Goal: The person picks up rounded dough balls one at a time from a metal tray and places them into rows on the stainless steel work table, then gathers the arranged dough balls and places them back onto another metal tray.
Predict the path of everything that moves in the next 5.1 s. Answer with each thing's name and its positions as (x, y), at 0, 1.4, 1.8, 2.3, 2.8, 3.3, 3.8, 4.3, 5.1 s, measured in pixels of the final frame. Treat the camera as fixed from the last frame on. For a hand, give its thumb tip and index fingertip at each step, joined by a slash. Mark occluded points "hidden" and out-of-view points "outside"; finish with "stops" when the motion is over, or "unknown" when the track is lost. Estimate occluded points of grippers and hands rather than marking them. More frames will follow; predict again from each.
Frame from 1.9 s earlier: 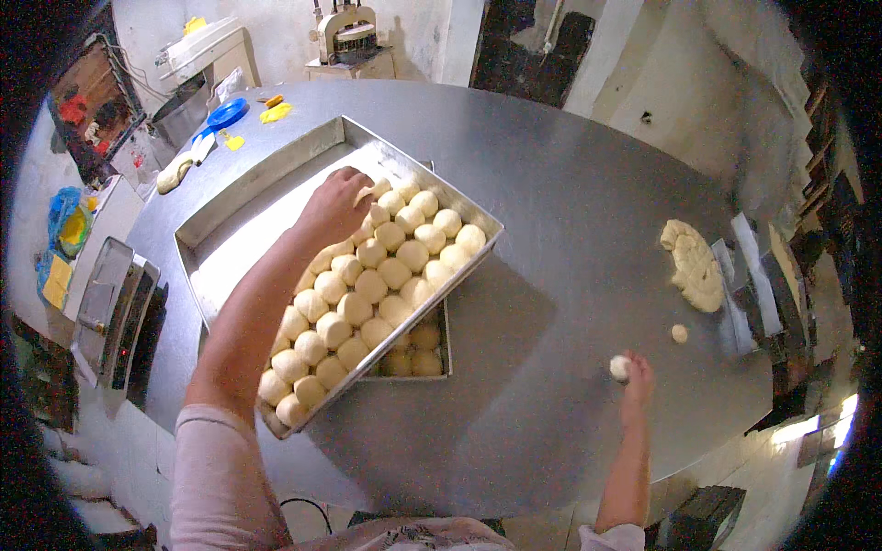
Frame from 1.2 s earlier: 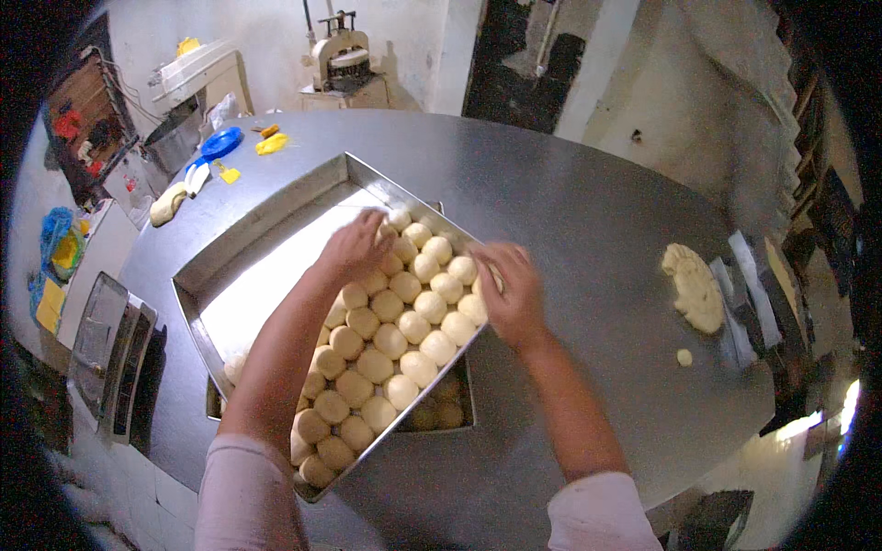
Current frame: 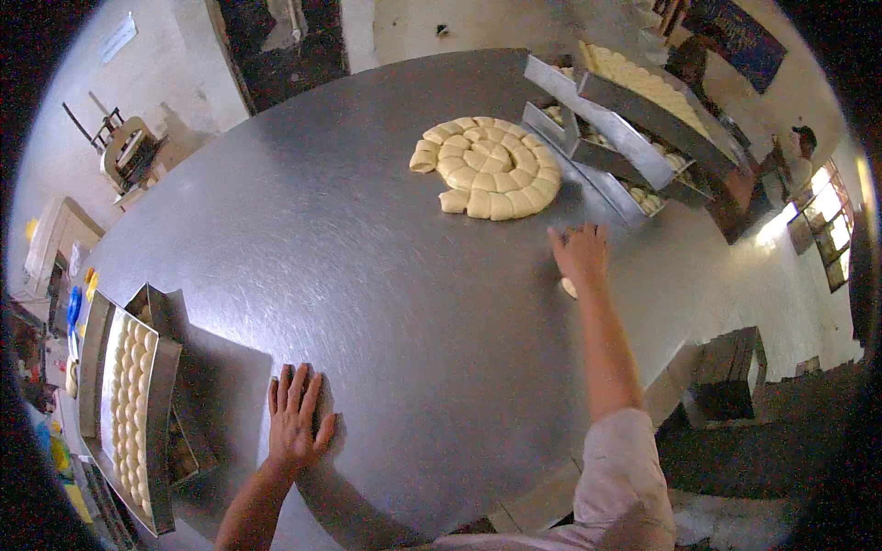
scored dough slab: (496, 172) (317, 383) (309, 383) stops
small dough piece: hidden (300, 460) (271, 538) (386, 523) (390, 427) (440, 452) (458, 405) (106, 440) hidden
small dough piece: hidden hidden hidden (235, 539) (261, 520) (246, 532) (258, 538) outside (366, 502)
left hand: (330, 418)/(318, 379) (312, 465)/(308, 452) (266, 548)/(262, 530) (232, 539)/(235, 532) (264, 534)/(254, 512) (265, 527)/(247, 534) (261, 542)/(252, 535) outside (260, 532)/(281, 513)
right hand: (552, 233)/(573, 223) (398, 336)/(420, 303) (367, 493)/(361, 468) (383, 516)/(386, 493) (387, 440)/(394, 434) (416, 441)/(425, 435) (466, 401)/(475, 385) (98, 436)/(94, 411) (357, 510)/(349, 488)

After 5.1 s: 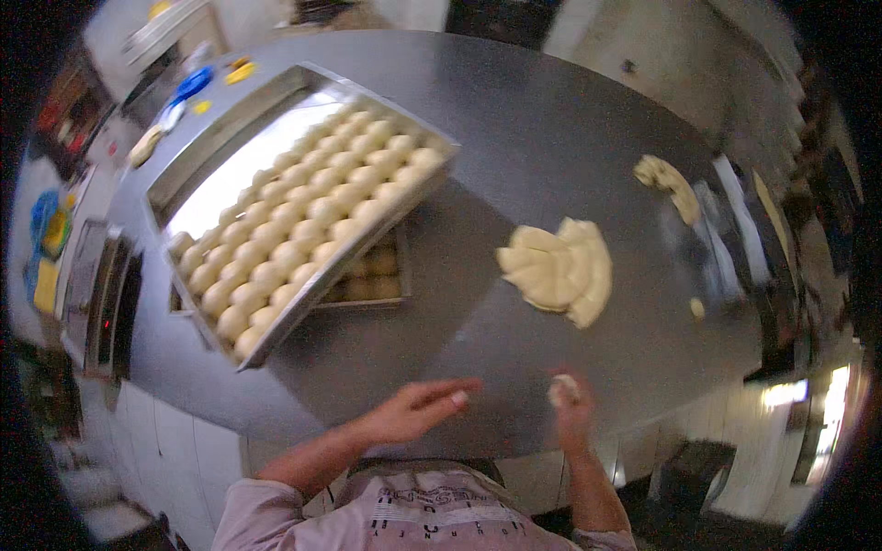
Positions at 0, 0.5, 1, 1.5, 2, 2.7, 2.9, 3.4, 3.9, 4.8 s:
small dough piece: (562, 390) (630, 379) (644, 329) (656, 354) (609, 252) (175, 226) hidden hidden hidden hidden
small dough piece: hidden (521, 258) (390, 352) (391, 396) (184, 237) (133, 211) (366, 238) (570, 347) (632, 380) (540, 232)
small dough piece: hidden hidden hidden hidden hidden hidden hidden (517, 288) (484, 332) (298, 400)
left hand: (460, 394)/(472, 380) (525, 257)/(509, 242) (386, 346)/(379, 340) (427, 394)/(402, 403) (168, 232)/(172, 232) (151, 195)/(161, 194) (281, 265)/(323, 233) (515, 289)/(521, 267) (466, 342)/(470, 323) (310, 419)/(293, 382)
right hand: (547, 396)/(549, 374) (613, 371)/(622, 369) (630, 335)/(637, 334) (640, 344)/(648, 341) (631, 253)/(614, 234) (221, 154)/(220, 127) (363, 249)/(346, 198) (603, 356)/(618, 346) (624, 362)/(629, 362) (570, 239)/(550, 213)

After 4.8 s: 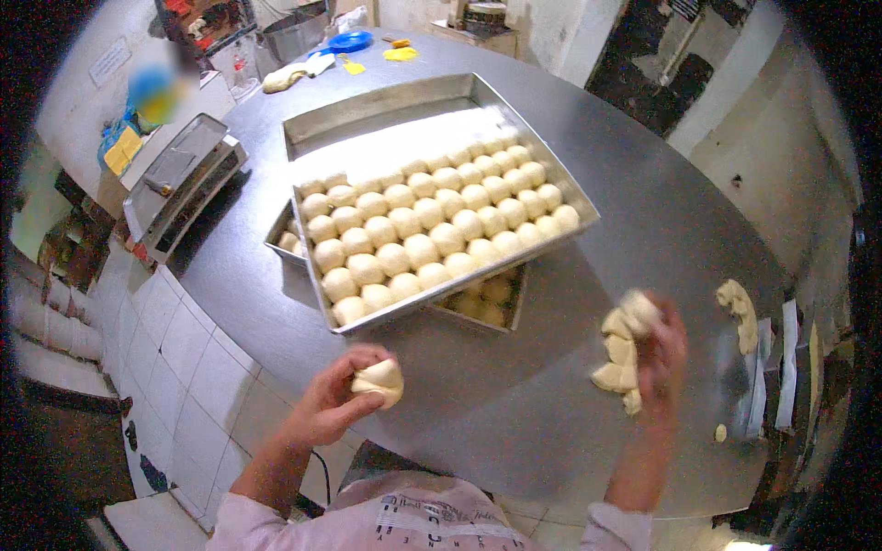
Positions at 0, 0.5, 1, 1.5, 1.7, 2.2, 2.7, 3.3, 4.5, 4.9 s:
small dough piece: (638, 311) (357, 163) hidden hidden hidden hidden hidden hidden hidden hidden
small dough piece: (379, 382) (349, 393) (622, 473) (667, 454) (631, 460) (681, 441) (665, 349) (375, 163) hidden hidden
small dough piece: hidden hidden hidden (587, 387) (523, 421) (512, 415) (423, 287) (343, 164) hidden (652, 429)
small dough piece: hidden hidden hidden hidden hidden hidden hidden hidden (630, 335) (515, 350)
left hand: (383, 403)/(382, 364) (347, 399)/(357, 388) (536, 393)/(542, 379) (578, 396)/(590, 377) (521, 418)/(521, 410) (531, 422)/(511, 413) (358, 159)/(335, 161) (340, 170)/(348, 155) (625, 335)/(623, 318) (507, 344)/(497, 338)
right hand: (659, 326)/(649, 298) (383, 150)/(383, 140) (626, 463)/(638, 449) (654, 443)/(662, 444) (639, 442)/(648, 442) (671, 435)/(676, 434) (667, 357)/(668, 332) (393, 136)/(399, 119) (652, 436)/(663, 439) (649, 432)/(658, 430)

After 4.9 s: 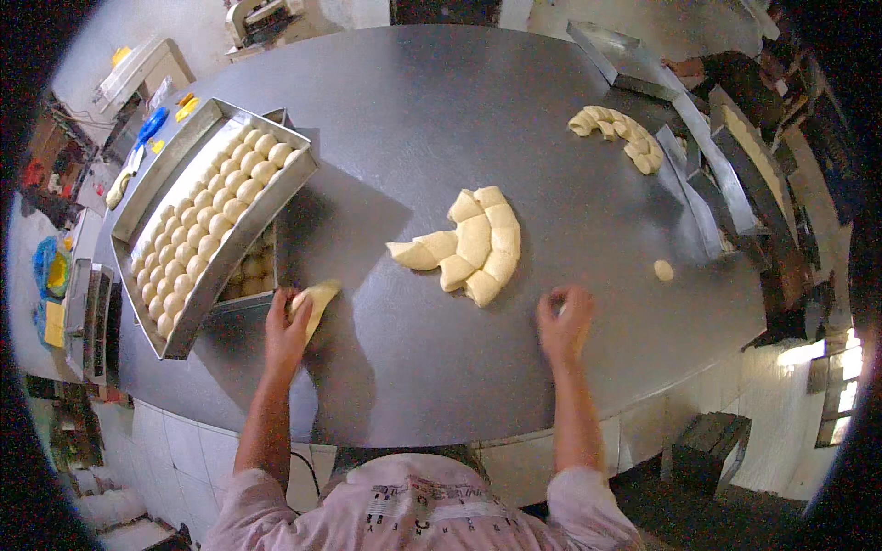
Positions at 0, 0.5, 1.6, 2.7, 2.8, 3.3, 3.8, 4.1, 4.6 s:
stack of metal trays filled with dough balls: (724, 176) (724, 176) (724, 176) (724, 176) (724, 176) (725, 178) (676, 176) (702, 181) (722, 200)
small dough piece: (558, 309) (614, 333) hidden hidden hidden hidden hidden hidden hidden
small dough piece: (314, 306) (286, 359) (321, 381) (298, 352) stops
left hand: (307, 304)/(300, 303) (284, 380)/(272, 354) (297, 393)/(302, 368) (580, 315)/(590, 291) (586, 305)/(593, 282) (692, 209)/(680, 192) (681, 178)/(664, 165) (686, 168)/(668, 155) (713, 198)/(692, 184)
right hand: (556, 314)/(568, 306) (607, 323)/(612, 307) (363, 352)/(366, 324) (729, 375)/(726, 367) (732, 349)/(730, 343) (754, 262)/(756, 257) (767, 263)/(766, 258) (764, 210)/(759, 208) (767, 228)/(763, 226)

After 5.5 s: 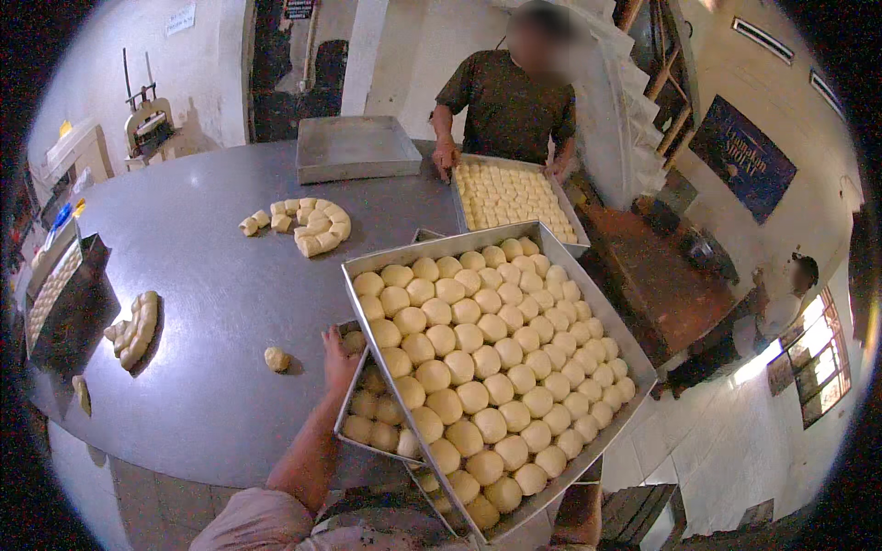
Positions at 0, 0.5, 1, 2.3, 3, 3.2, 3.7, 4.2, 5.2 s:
stack of metal trays filled with dough balls: (489, 375) (499, 354) (497, 335) (271, 433) stops
small dough piece: (81, 394) (81, 394) (81, 394) (109, 440) (104, 431) (105, 426) (105, 415) (80, 376) (49, 304)
left hand: (365, 345)/(339, 318) (377, 302)/(363, 283) (277, 518)/(283, 500) (97, 439)/(89, 417) (69, 428)/(67, 428) (68, 431)/(68, 425) (69, 427)/(64, 425) (76, 440)/(75, 428) (61, 435)/(62, 429)
right hand: (609, 405)/(611, 398) (592, 408)/(593, 400) (568, 403)/(571, 392) (97, 436)/(96, 425) (100, 424)/(103, 414) (98, 421)/(100, 410) (101, 412)/(99, 405) (95, 402)/(95, 396) (46, 294)/(49, 287)

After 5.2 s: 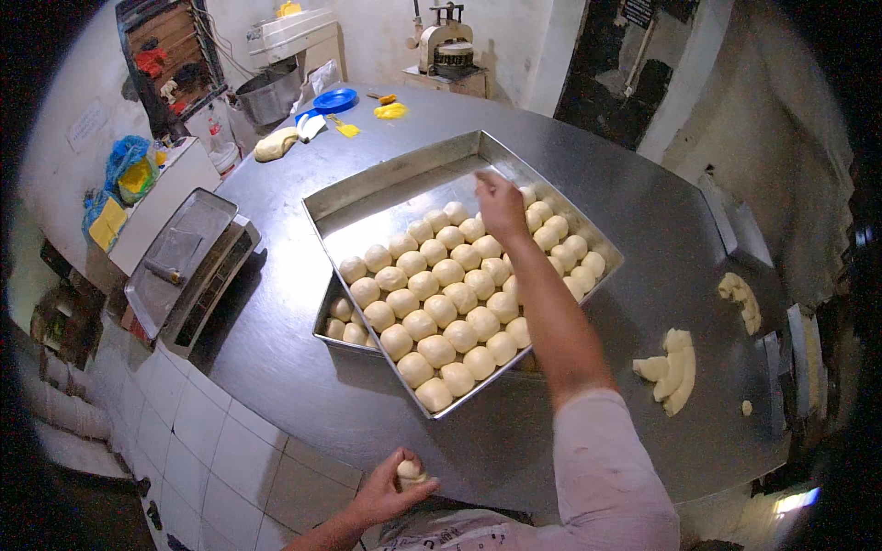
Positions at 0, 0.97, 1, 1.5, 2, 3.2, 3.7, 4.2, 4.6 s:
small dough piece: (409, 474) (670, 448) (670, 448) (671, 447) (714, 393) hidden hidden hidden hidden
small dough piece: hidden (657, 360) (655, 363) (591, 413) (542, 443) (557, 421) (584, 425) (574, 441) (544, 443)
small dough piece: hidden hidden hidden hidden hidden (656, 475) (678, 437) (672, 439) (704, 448)
left hand: (431, 483)/(419, 466) (650, 368)/(655, 345) (652, 370)/(656, 348) (592, 418)/(576, 412) (550, 465)/(542, 421) (567, 436)/(564, 428) (582, 421)/(578, 414) (584, 445)/(577, 437) (553, 457)/(544, 437)
right hand: (473, 194)/(471, 186) (666, 436)/(675, 434) (667, 430)/(675, 429) (676, 436)/(682, 433) (714, 400)/(715, 383) (652, 474)/(664, 458) (682, 424)/(689, 423) (676, 429)/(682, 427) (701, 440)/(705, 431)

